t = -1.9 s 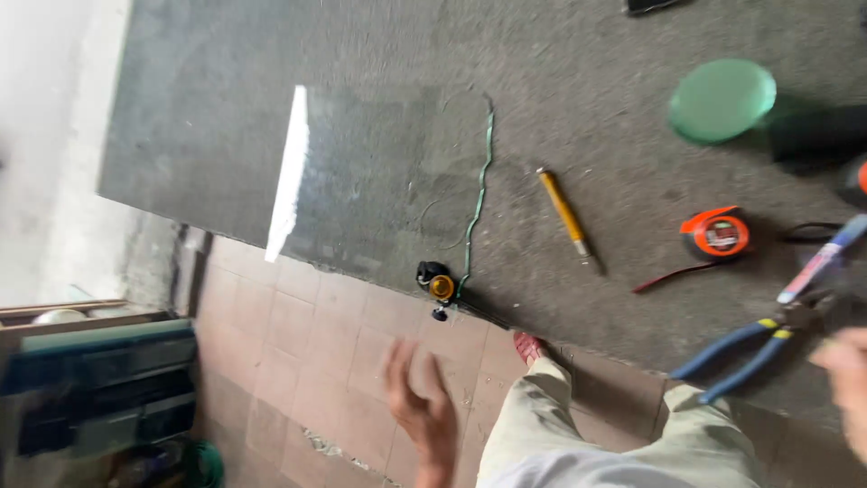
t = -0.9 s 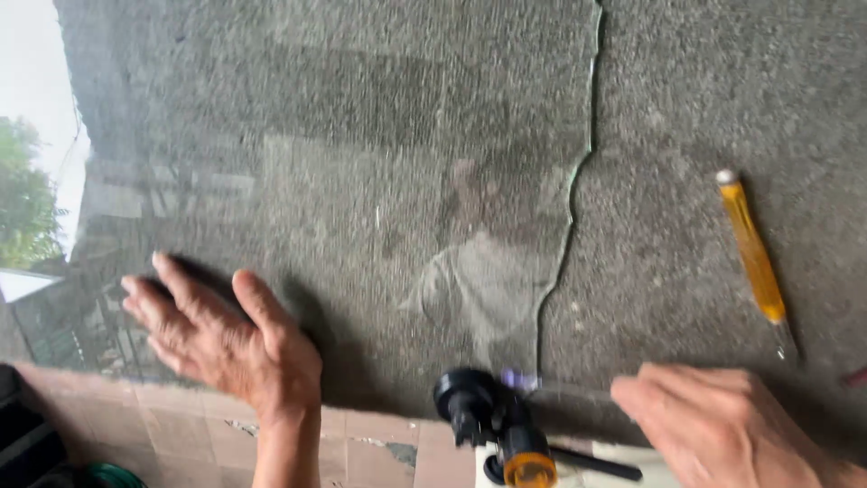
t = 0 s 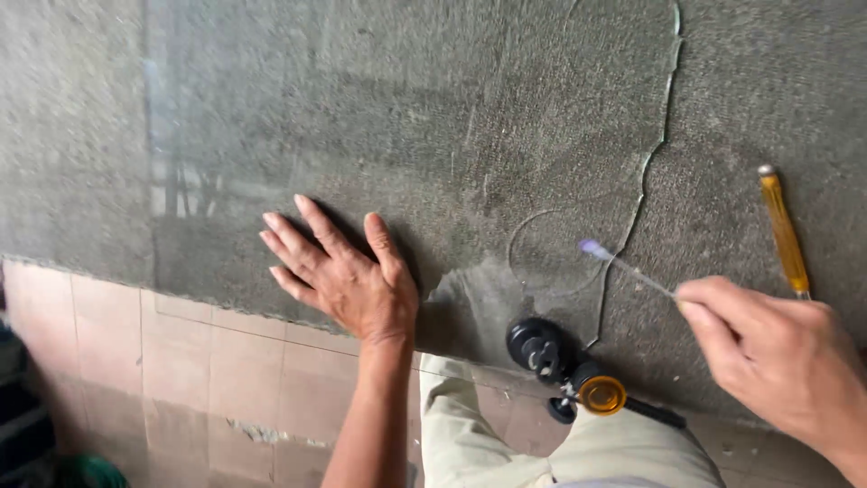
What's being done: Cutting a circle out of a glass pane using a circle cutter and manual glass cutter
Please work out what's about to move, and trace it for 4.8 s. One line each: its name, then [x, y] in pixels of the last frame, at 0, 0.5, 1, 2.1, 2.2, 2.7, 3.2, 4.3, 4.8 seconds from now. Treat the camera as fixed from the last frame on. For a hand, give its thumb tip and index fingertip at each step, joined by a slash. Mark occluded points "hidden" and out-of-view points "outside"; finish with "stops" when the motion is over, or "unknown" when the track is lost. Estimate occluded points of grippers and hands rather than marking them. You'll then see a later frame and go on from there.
black circle cutter with orange cap: [572, 373] [572, 373] [572, 373] [572, 373] [572, 373] [548, 377] [544, 375] [493, 362] [461, 361]
thin swab stick with purple tip: [630, 270] [502, 326] [528, 398] [602, 99] [587, 115] [576, 121] stops
left hand: [370, 217]/[297, 202] [370, 216]/[301, 196] [372, 215]/[301, 194] [358, 175]/[281, 143] [358, 176]/[281, 145] [350, 178]/[281, 146] [369, 174]/[329, 143] [357, 179]/[259, 143] [364, 170]/[250, 143]
right hand: [680, 324]/[671, 312] [476, 377]/[469, 378] [542, 456]/[530, 454] [631, 163]/[638, 177] [637, 180]/[642, 173] [639, 422]/[657, 406] [636, 409]/[648, 403] [426, 440]/[434, 457] [451, 368]/[447, 299]

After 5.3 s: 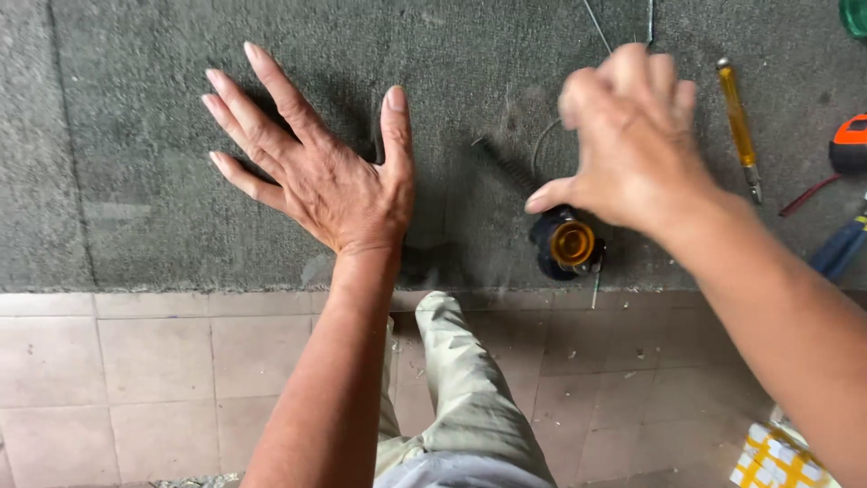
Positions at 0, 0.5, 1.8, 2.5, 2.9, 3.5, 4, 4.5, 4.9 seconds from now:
black circle cutter with orange cap: [564, 236] [606, 244] [576, 271] [555, 282] [664, 254] outside outside stops
yellow-handled glass cutter: [738, 127] [738, 127] [738, 127] [738, 127] [738, 127] [725, 128] [744, 132] [607, 297] [604, 299]
left hand: [398, 90]/[252, 59] [400, 85]/[254, 49] [574, 260]/[572, 241] [559, 301]/[555, 243] [640, 267]/[640, 244] outside outside [404, 137]/[323, 68] [402, 138]/[320, 69]
right hand: [530, 213]/[578, 132] [643, 232]/[709, 189] [564, 268]/[554, 221] [545, 276]/[535, 249] [719, 217]/[722, 216] [727, 148]/[738, 151] [747, 144]/[751, 156] [613, 320]/[620, 307] [616, 319]/[623, 318]

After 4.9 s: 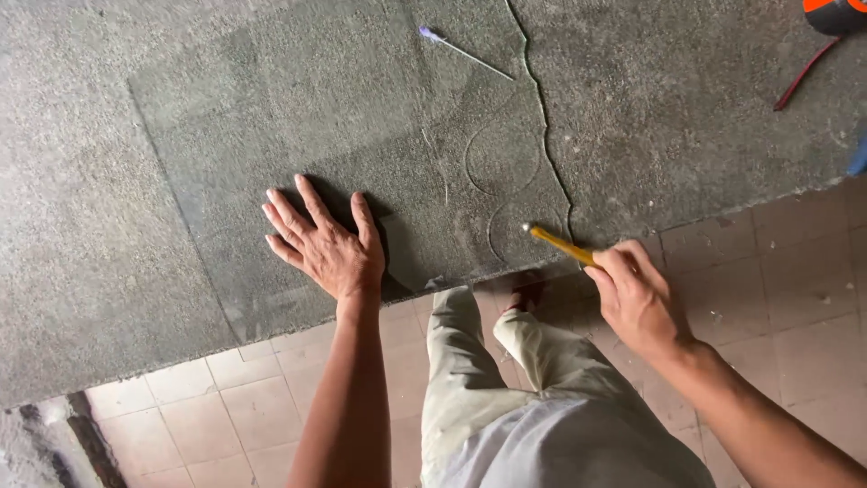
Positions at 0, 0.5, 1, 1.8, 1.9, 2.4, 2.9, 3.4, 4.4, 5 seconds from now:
yellow-handled glass cutter: [576, 252] [666, 182] [457, 61] outside outside [481, 8] [470, 8] [457, 15] [478, 63] [475, 48]
left hand: [355, 192]/[291, 175] [354, 187]/[289, 170] [343, 143]/[285, 123] [277, 80]/[211, 65] stops
right hand: [594, 267]/[602, 264] [647, 208]/[650, 225] [460, 86]/[471, 86] outside outside [444, 2]/[448, 3] [440, 8]/[436, 0] [427, 0]/[432, 2] [453, 44]/[460, 53] [447, 38]/[452, 44]

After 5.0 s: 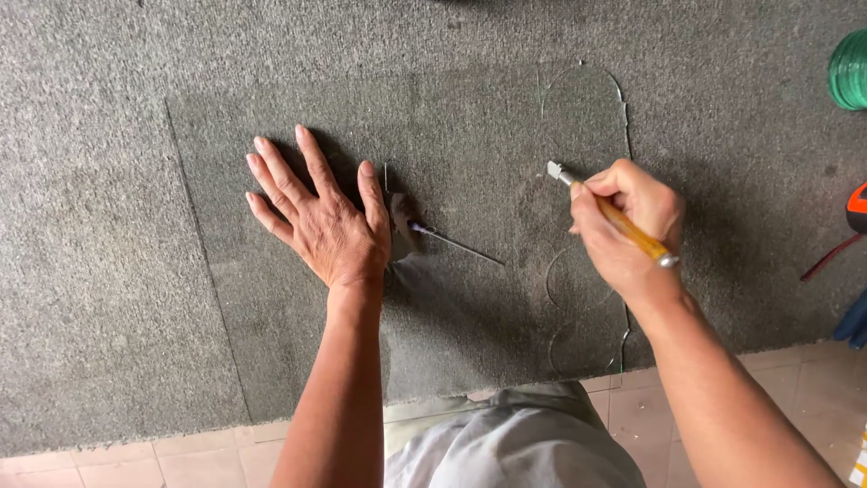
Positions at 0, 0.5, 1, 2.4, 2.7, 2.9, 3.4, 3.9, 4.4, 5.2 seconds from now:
yellow-handled glass cutter: [614, 216] [615, 284] [604, 277] [613, 349] [602, 383] [597, 380] [598, 377] [597, 406] [597, 424] [582, 487]
left hand: [367, 165]/[298, 131] [369, 163]/[300, 129] [367, 162]/[299, 130] [360, 165]/[299, 135] [362, 166]/[301, 136] [363, 166]/[300, 136] [363, 166]/[301, 136] [362, 165]/[301, 135] [362, 166]/[301, 137] [454, 479]/[450, 479]
right hand: [582, 190]/[586, 199] [583, 248]/[588, 260] [575, 241]/[582, 256] [576, 314]/[582, 333] [577, 348]/[583, 366] [571, 343]/[581, 364] [571, 339]/[581, 361] [572, 367]/[582, 391] [574, 386]/[581, 409] [575, 481]/[562, 479]

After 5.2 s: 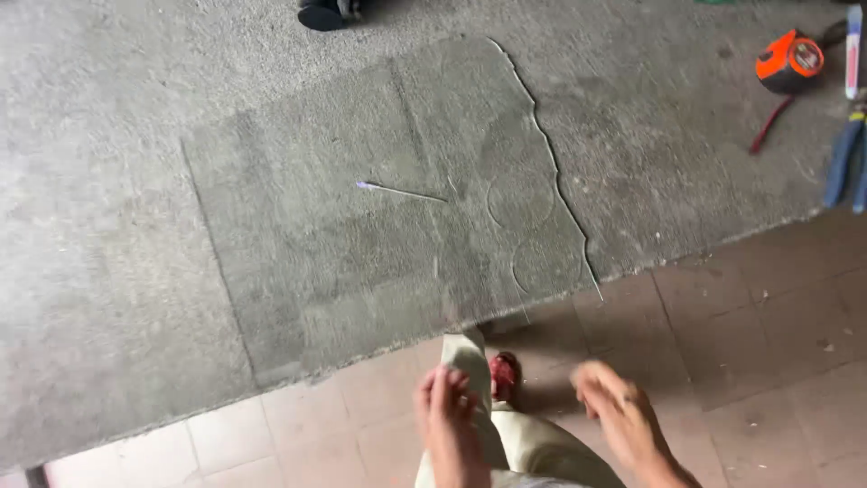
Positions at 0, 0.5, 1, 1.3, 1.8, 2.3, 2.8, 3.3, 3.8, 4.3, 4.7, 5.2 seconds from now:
yellow-handled glass cutter: [603, 396] [579, 309] [559, 318] [558, 328] [659, 351] [681, 145] [592, 75] [570, 79] [564, 52] [545, 17] [541, 10] [545, 7]
large clear glass pane: [386, 210] [386, 210] [391, 180] [394, 189] [396, 211] [414, 189] [405, 183] [404, 182] [402, 191] [395, 208] [408, 206] [415, 201]
left hand: [443, 376]/[442, 380] [457, 299]/[464, 310] [449, 302]/[477, 301] [446, 303]/[479, 299] [426, 328]/[459, 335] [438, 317]/[471, 343] [456, 280]/[492, 291] [466, 276]/[501, 274] [462, 288]/[496, 294] [454, 304]/[488, 313] [460, 304]/[490, 319] [467, 299]/[499, 312]
right hand: [592, 388]/[582, 394] [545, 294]/[544, 321] [525, 302]/[535, 331] [528, 305]/[526, 329] [643, 344]/[618, 334] [694, 145]/[656, 132] [591, 77]/[587, 76] [586, 64]/[552, 81] [583, 42]/[553, 49] outside/[531, 9] outside/[528, 3] outside/[537, 3]

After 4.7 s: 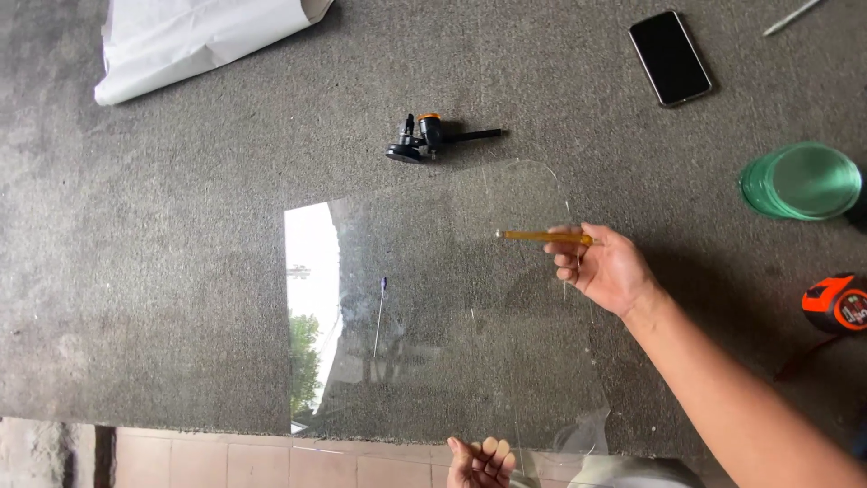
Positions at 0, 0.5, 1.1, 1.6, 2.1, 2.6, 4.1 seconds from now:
yellow-handled glass cutter: [562, 239] [566, 237] [601, 277] [590, 290] [641, 280] [686, 290] [794, 339]
large clear glass pane: [440, 312] [447, 312] [453, 307] [445, 312] [405, 320] [382, 312] [382, 312]
narrow wavy-edged glass strip: hidden hidden hidden hidden [594, 292] [631, 292] [604, 298]
left hand: [450, 437]/[472, 461] [454, 439]/[479, 463] [461, 436]/[487, 451] [461, 440]/[488, 452] [461, 427]/[492, 432] [496, 474]/outside [602, 460]/[609, 469]
right hand: [582, 225]/[552, 230] [589, 226]/[559, 233] [582, 222]/[552, 242] [550, 260]/[540, 265] [594, 255]/[589, 260] [623, 247]/[629, 262] [764, 365]/[751, 369]

